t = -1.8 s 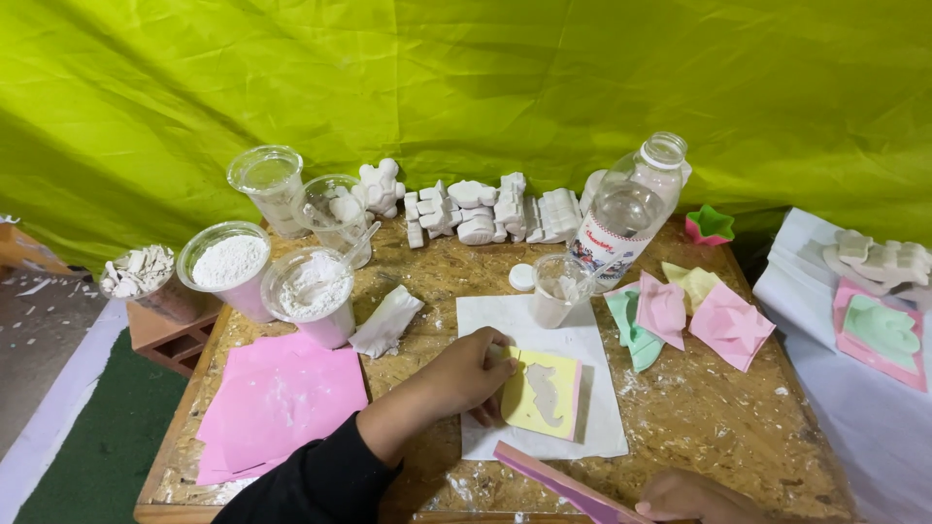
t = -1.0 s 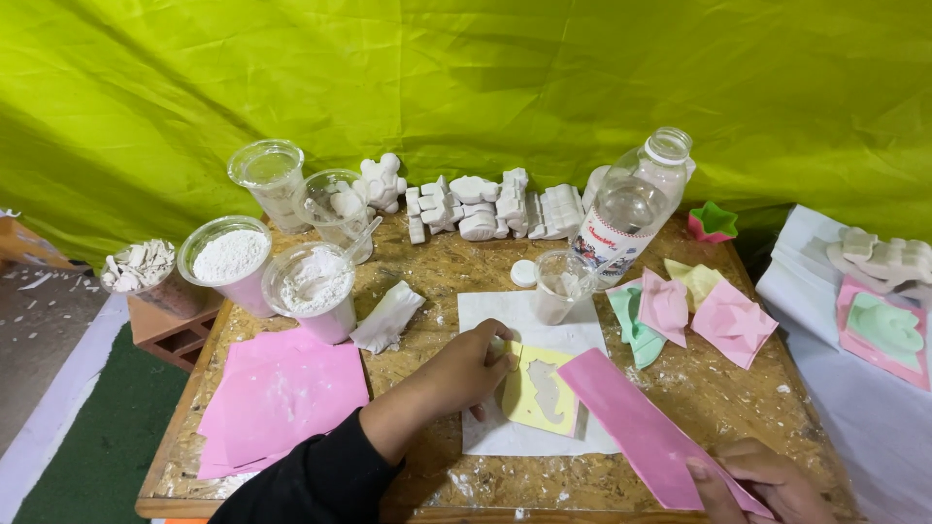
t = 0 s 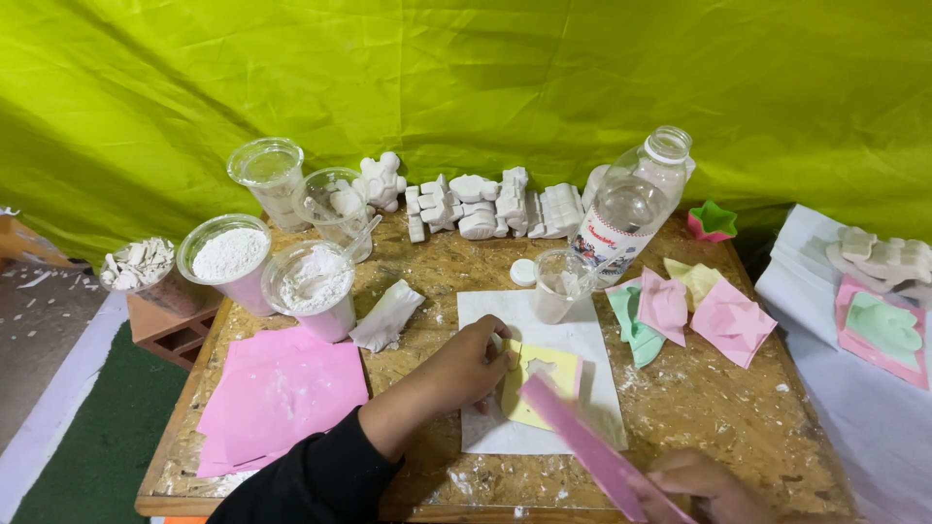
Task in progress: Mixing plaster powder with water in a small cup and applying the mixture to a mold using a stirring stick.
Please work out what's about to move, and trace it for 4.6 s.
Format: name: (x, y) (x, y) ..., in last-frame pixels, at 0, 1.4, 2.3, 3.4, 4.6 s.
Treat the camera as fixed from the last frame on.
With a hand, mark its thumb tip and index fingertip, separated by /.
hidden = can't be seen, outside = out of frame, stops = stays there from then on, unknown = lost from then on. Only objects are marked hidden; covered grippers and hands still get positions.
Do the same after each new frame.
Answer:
pink foam sheet: (600, 456) (570, 473) (549, 493) (564, 498) (581, 464)
right hand: (638, 512)/(632, 506) outside outside outside (664, 489)/(666, 458)

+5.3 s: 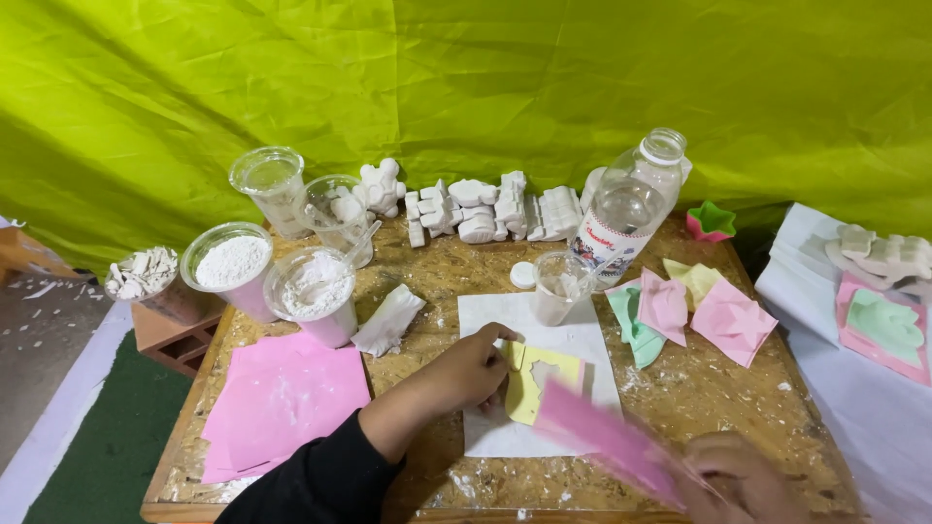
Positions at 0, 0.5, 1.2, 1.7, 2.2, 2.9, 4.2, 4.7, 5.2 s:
pink foam sheet: (612, 444) (622, 446) (634, 448) (586, 490) (586, 466) (582, 458) (562, 477) (654, 412) (587, 470)

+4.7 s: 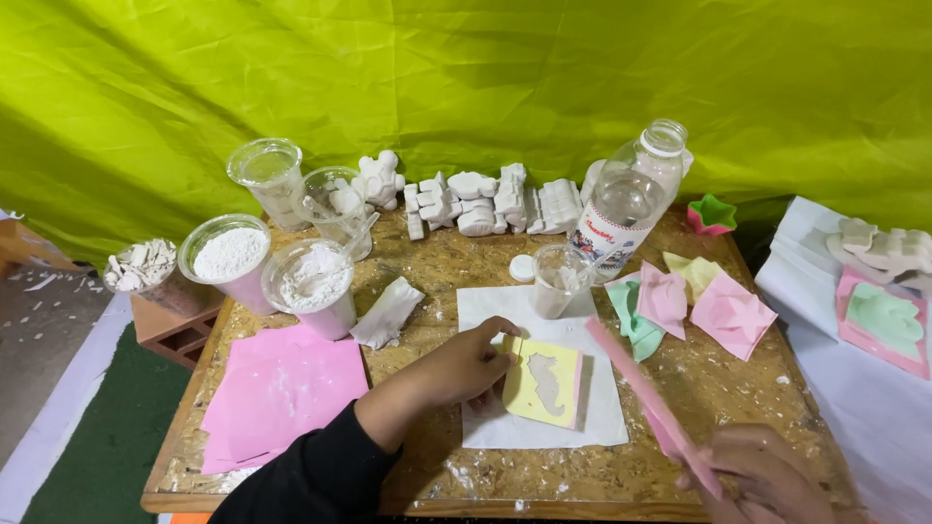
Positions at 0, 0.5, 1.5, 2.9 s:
pink foam sheet: (652, 408) (585, 465) (585, 475) (613, 433)
right hand: (682, 506)/(677, 510) (688, 487)/(685, 456) (686, 506)/(678, 506) (706, 514)/(683, 468)

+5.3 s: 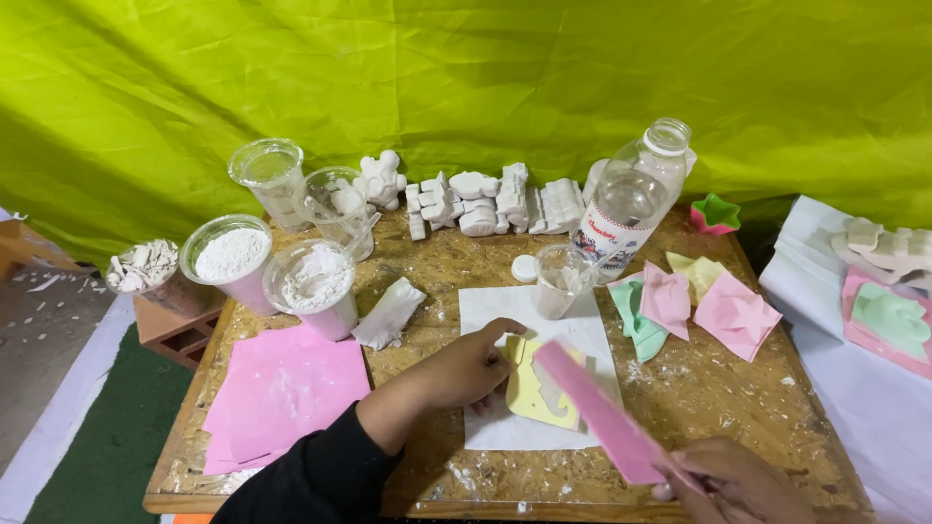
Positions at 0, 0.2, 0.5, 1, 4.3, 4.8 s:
pink foam sheet: (604, 415) (604, 427) (622, 389) (617, 388) (571, 476) (599, 415)
right hand: (662, 498)/(649, 494) (671, 473)/(669, 486) (675, 460)/(657, 475) (663, 452)/(651, 474) (683, 457)/(690, 499) (645, 494)/(640, 508)

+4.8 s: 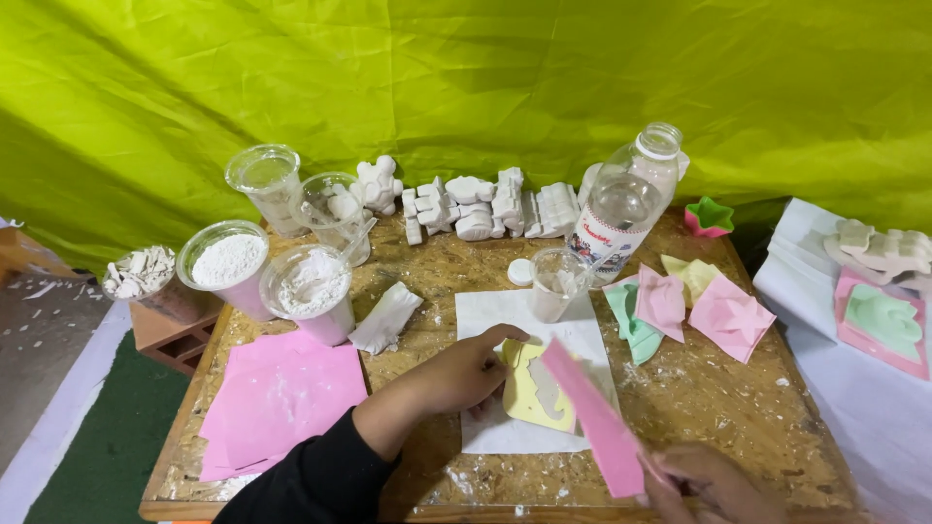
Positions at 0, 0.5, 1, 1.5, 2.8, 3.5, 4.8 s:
pink foam sheet: (597, 416) (565, 473) (664, 380) (653, 385) (653, 413) (676, 419) (676, 419)
pink star mold: (731, 319) (731, 319) (731, 319) (731, 319) (731, 319) (723, 313) (744, 339)
right hand: (644, 495)/(639, 509) (655, 494)/(657, 520) (708, 426)/(696, 448) (695, 413)/(705, 410) (699, 444)/(707, 459) (733, 341)/(741, 299) (569, 392)/(577, 364)

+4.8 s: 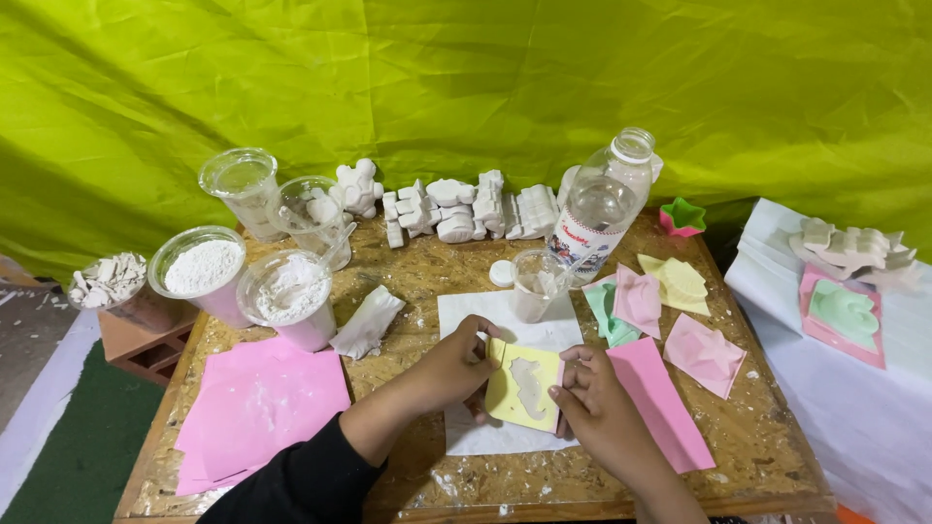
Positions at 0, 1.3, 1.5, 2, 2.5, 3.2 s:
yellow seahorse mold: (526, 386) (764, 421) (762, 418) (748, 408) (745, 405) (737, 405)
left hand: (496, 361)/(504, 342) (734, 378)/(753, 362) (734, 374)/(765, 356) (721, 364)/(757, 340) (717, 357)/(741, 329) (703, 369)/(720, 356)
right hand: (554, 390)/(561, 362) (787, 448)/(816, 426) (784, 444)/(812, 425) (763, 436)/(784, 419) (756, 435)/(773, 441) (758, 440)/(781, 450)

